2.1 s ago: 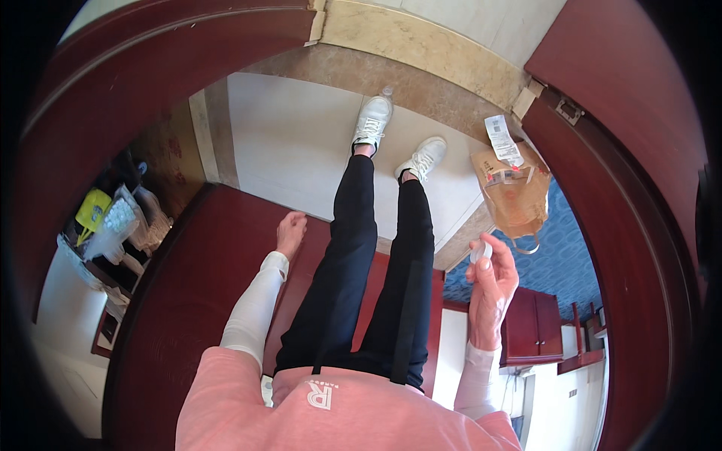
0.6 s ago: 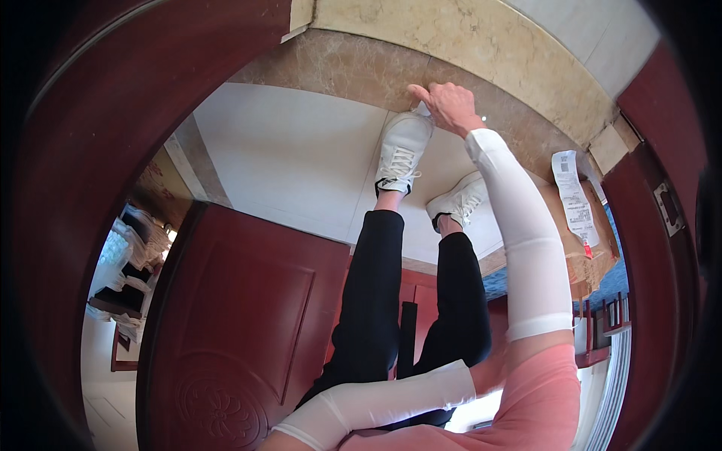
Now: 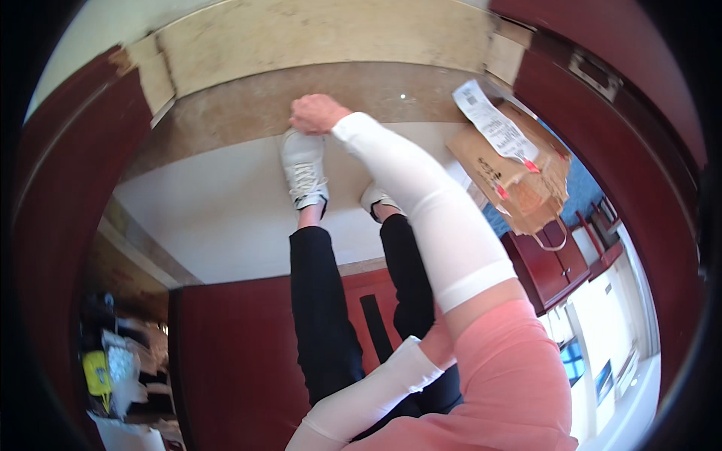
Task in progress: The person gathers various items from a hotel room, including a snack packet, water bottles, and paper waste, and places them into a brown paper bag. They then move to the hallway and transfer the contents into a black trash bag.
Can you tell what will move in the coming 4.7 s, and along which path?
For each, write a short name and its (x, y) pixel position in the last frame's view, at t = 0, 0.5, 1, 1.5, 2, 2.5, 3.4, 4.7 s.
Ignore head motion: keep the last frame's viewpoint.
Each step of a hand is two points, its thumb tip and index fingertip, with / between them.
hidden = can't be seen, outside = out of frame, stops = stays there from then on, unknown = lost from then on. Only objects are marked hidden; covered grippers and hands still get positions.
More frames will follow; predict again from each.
white drink bottle with green cap and straw: hidden hidden hidden (509, 181) (474, 194) (363, 111) (390, 109) (390, 109)
clear water bottle with blue label: hidden hidden hidden hidden hidden hidden (437, 256) (342, 145)
left hand: (471, 309)/(468, 303) (447, 248)/(451, 230) (505, 145)/(517, 126) (530, 182)/(535, 163) (502, 221)/(498, 173) (384, 110)/(366, 87) (463, 262)/(492, 250) (389, 252)/(361, 225)
right hand: (302, 118)/(313, 115) (494, 186)/(499, 181) (460, 112)/(460, 112) (521, 186)/(519, 176) (525, 221)/(527, 204) (473, 130)/(474, 126) (510, 273)/(493, 270) (486, 327)/(472, 329)

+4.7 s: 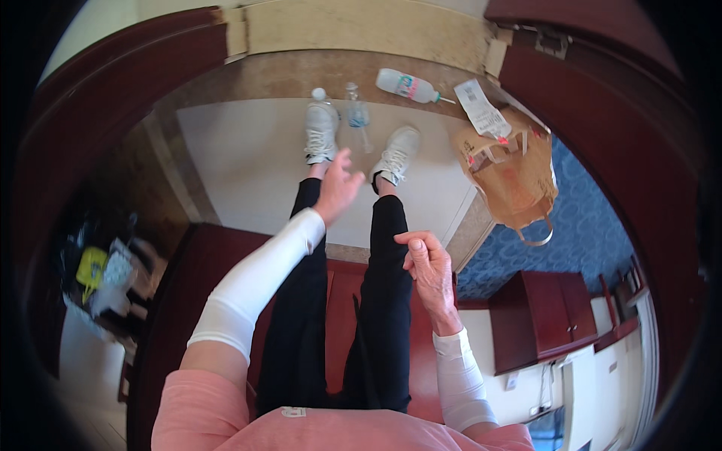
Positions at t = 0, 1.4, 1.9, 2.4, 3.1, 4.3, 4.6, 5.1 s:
clear water bottle with blue label: (358, 116) (358, 116) (358, 116) (358, 116) (370, 104) stops
white bottle cap: hidden (460, 221) (436, 154) (358, 87) hidden (359, 85) stops
left hand: (361, 175)/(346, 149) (354, 213)/(357, 196) (359, 234)/(364, 222) (463, 205)/(465, 199) (481, 186)/(480, 168) (290, 207)/(291, 202) (282, 235)/(283, 229) (252, 224)/(250, 209)
right hand: (413, 235)/(401, 239) (465, 223)/(458, 202) (431, 162)/(436, 147) (361, 93)/(355, 81) (352, 87)/(360, 82) (471, 168)/(477, 174) (467, 213)/(470, 219) (511, 252)/(509, 256)

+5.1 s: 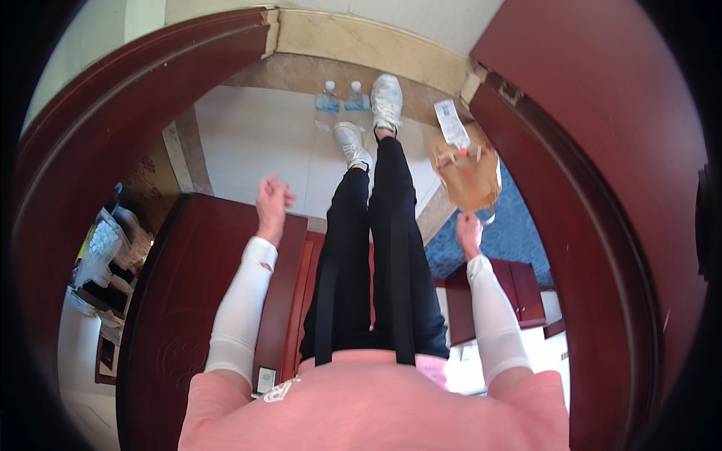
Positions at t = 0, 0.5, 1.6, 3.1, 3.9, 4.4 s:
brown paper bag: (468, 173) (468, 173) (440, 150) (415, 120) stops
left hand: (283, 183)/(278, 174) (321, 217)/(318, 206) (392, 166)/(391, 164) (372, 281)/(369, 277) (382, 261)/(381, 255) (370, 266)/(369, 259)
right hand: (461, 213)/(461, 217) (453, 254)/(449, 255) (467, 186)/(471, 184) (491, 240)/(492, 234) stops

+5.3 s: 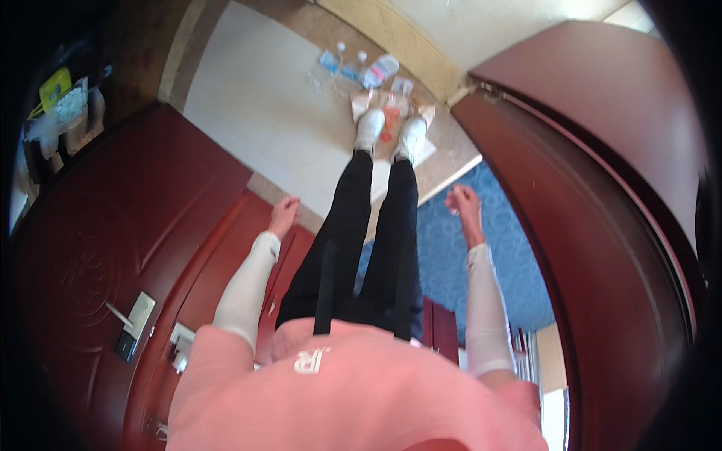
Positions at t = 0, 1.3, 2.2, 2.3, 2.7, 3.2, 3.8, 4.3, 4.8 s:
brown paper bag: (391, 120) (391, 120) (392, 120) (393, 123) (384, 124) (384, 106) (384, 116) (384, 130) (397, 144)
left hand: (297, 200)/(299, 197) (260, 162)/(264, 158) (387, 119)/(387, 106) (390, 120)/(390, 109) (382, 109)/(389, 112) (355, 128)/(356, 121) (361, 132)/(362, 115) (360, 105)/(357, 103) (371, 82)/(361, 74)
right hand: (456, 186)/(452, 184) (439, 208)/(439, 206) (414, 125)/(419, 126) (411, 128)/(414, 128) (376, 112)/(375, 114) (355, 106)/(362, 93) (377, 113)/(383, 98) (389, 117)/(396, 114) (400, 133)/(405, 129)

